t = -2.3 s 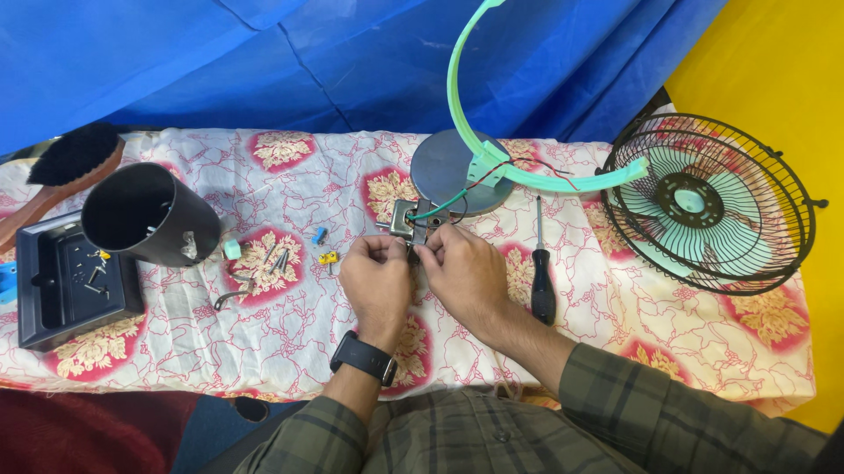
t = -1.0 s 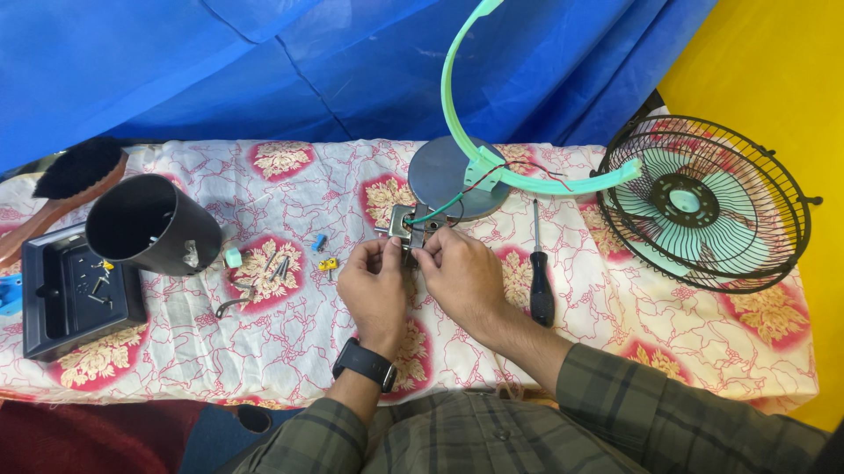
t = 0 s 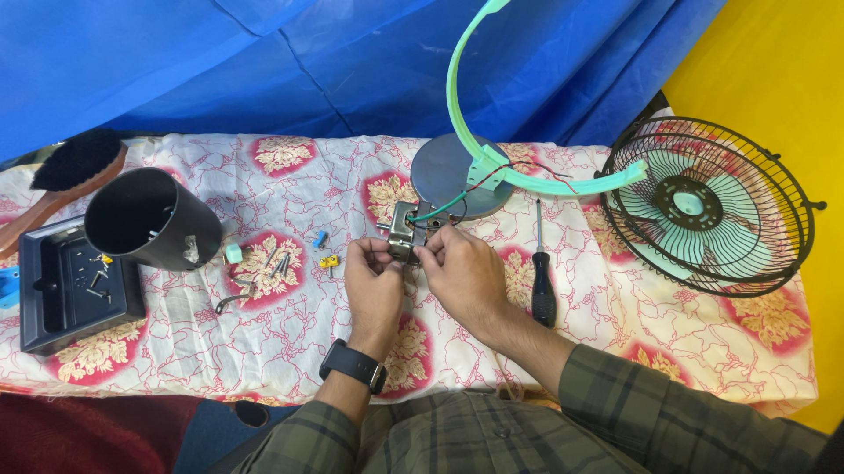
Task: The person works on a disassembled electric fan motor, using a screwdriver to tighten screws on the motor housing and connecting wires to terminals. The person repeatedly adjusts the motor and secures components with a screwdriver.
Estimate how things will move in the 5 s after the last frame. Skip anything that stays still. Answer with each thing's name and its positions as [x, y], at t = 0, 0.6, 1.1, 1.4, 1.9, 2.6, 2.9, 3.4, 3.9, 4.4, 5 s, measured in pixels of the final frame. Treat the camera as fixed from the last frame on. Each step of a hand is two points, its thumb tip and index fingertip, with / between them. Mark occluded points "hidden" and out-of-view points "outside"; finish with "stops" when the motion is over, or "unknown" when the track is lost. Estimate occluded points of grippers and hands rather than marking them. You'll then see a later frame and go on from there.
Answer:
black-handled screwdriver: [541, 267] [541, 267] [541, 267] [541, 267] [541, 267] [541, 267] [541, 267] [540, 251] [558, 276] [503, 286] [499, 282]
left hand: [397, 253]/[386, 245] [394, 249]/[386, 251] [397, 254]/[384, 248] [400, 251]/[385, 248] [396, 248]/[386, 245] [402, 245]/[390, 246] [400, 248]/[389, 249] [434, 257]/[387, 241] stops
right hand: [419, 250]/[433, 254] [418, 251]/[434, 253] [419, 251]/[435, 254] [419, 251]/[434, 254] [419, 249]/[435, 252] [420, 250]/[436, 254] [420, 249]/[435, 253] [491, 259]/[523, 247] [549, 278]/[542, 270] [507, 304]/[496, 284] [497, 299]/[486, 276]

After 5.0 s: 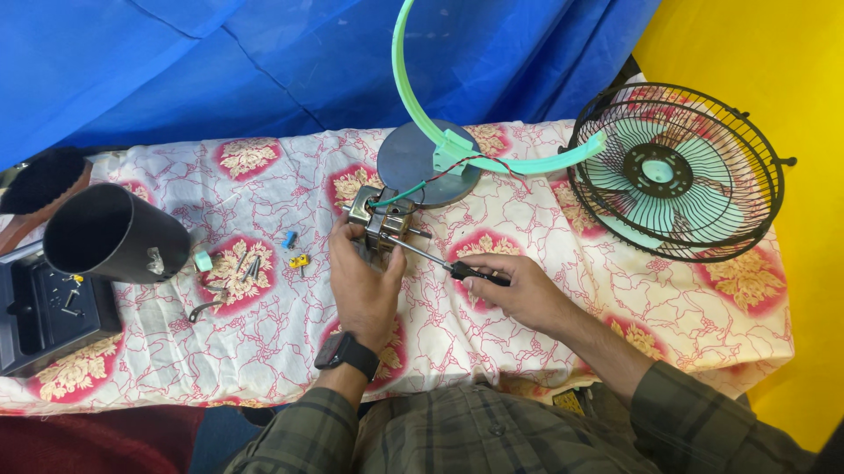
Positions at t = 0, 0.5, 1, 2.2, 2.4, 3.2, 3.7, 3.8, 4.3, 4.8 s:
black-handled screwdriver: [462, 270] [463, 266] [463, 258] [466, 244] [466, 242] [466, 245] [465, 250] [462, 256] stops
right hand: [467, 286]/[456, 264] [483, 291]/[483, 260] [490, 269]/[498, 252] [518, 240]/[515, 232] [526, 233]/[517, 239] [503, 258]/[507, 249] [491, 262]/[497, 259] [480, 278]/[487, 259] [468, 272]/[475, 283] [468, 274]/[481, 258]

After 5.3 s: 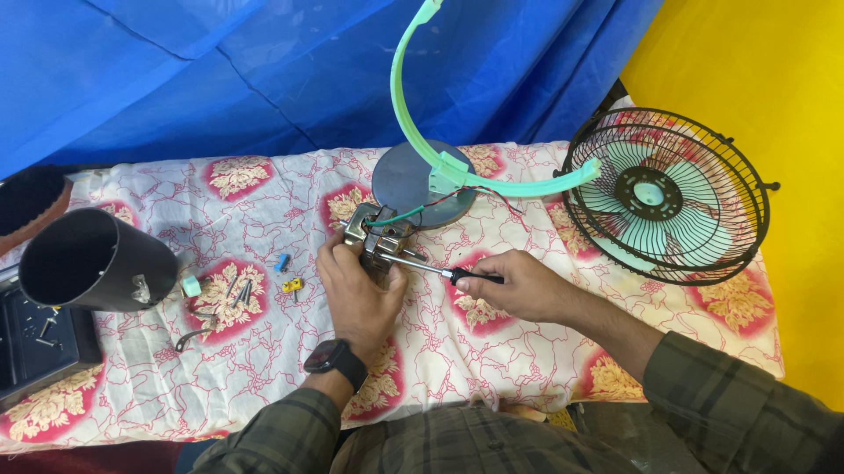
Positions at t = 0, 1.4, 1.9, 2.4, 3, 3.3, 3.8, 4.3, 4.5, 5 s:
metal fan motor with wires: [376, 234] [380, 233] [379, 231] [377, 230] [380, 228] [375, 228] [376, 225] [386, 214] [381, 220] [376, 239]
black-handled screwdriver: [459, 275] [462, 272] [458, 283] [462, 270] [461, 283] [469, 270] [545, 274] [524, 255] [522, 258] [511, 242]
left hand: [396, 268]/[358, 244] [398, 268]/[360, 245] [396, 268]/[360, 243] [397, 266]/[360, 242] [396, 267]/[360, 243] [397, 262]/[358, 239] [394, 251]/[336, 210] [416, 231]/[358, 203] [402, 235]/[359, 212] [402, 262]/[347, 234]
right hand: [460, 288]/[469, 299] [464, 290]/[474, 274] [454, 289]/[462, 300] [463, 288]/[468, 272] [457, 288]/[465, 304] [470, 283]/[476, 291] [534, 283]/[556, 287] [514, 261]/[539, 263] [512, 263]/[539, 261] [468, 257]/[486, 242]

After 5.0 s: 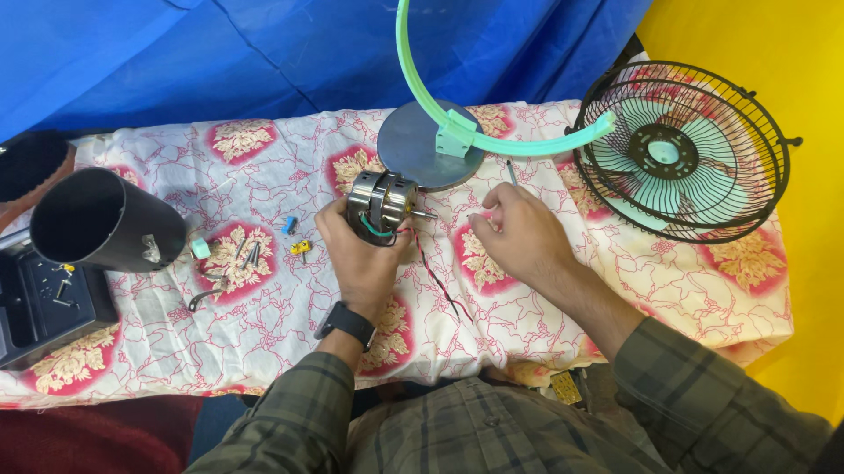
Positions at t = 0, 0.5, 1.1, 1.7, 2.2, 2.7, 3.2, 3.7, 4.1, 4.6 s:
metal fan motor with wires: [381, 204] [392, 215] [386, 222] stops
black-handled screwdriver: [520, 208] [523, 230] stops
long silver bolt: hidden hidden [243, 261] [267, 253] [286, 247] [278, 225] [372, 200] [406, 204] [428, 220] [408, 242]
left hand: [408, 227]/[352, 198] [400, 259]/[356, 220] [247, 272]/[237, 265] [259, 256]/[252, 236] [289, 245]/[278, 251] [277, 224]/[281, 224] [356, 198]/[363, 195] [391, 202]/[394, 213] [356, 211]/[361, 217] [361, 237]/[353, 232]
right hand: [475, 222]/[494, 207] [423, 240]/[435, 202] [323, 255]/[324, 251] [287, 243]/[289, 233] [296, 234]/[306, 226] [285, 239]/[286, 227] [383, 205]/[376, 201] [418, 200]/[418, 224] [437, 228]/[433, 222] [421, 248]/[418, 238]

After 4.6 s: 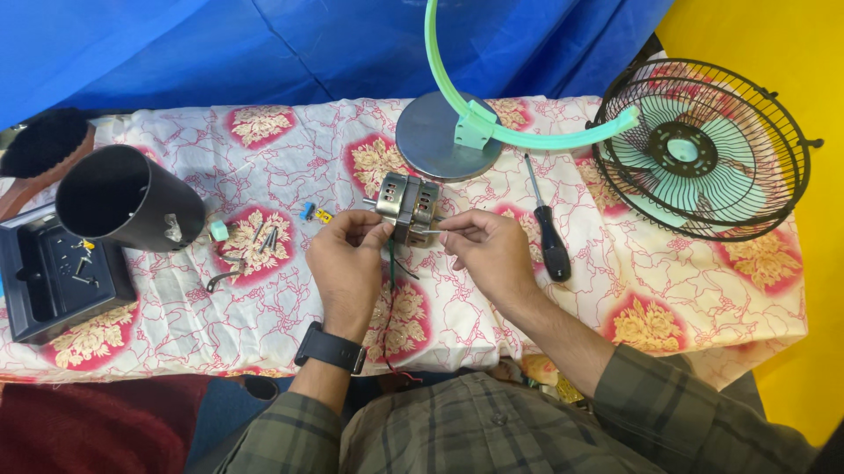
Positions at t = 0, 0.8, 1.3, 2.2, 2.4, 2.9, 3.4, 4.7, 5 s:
long silver bolt: [430, 232] [412, 231] [411, 234] hidden hidden hidden hidden hidden hidden
left hand: [384, 225]/[377, 220] [386, 222]/[379, 216] [386, 223]/[377, 219] [380, 228]/[374, 225] [377, 226]/[371, 225] [376, 216]/[371, 218] [376, 219]/[368, 220] [373, 226]/[374, 223] [368, 218]/[369, 225]
right hand: [443, 237]/[440, 228] [435, 240]/[431, 230] [429, 245]/[425, 237] [410, 238]/[416, 226] [410, 239]/[403, 214] [407, 237]/[390, 213] [404, 235]/[389, 215] [401, 239]/[383, 223] [399, 239]/[381, 221]

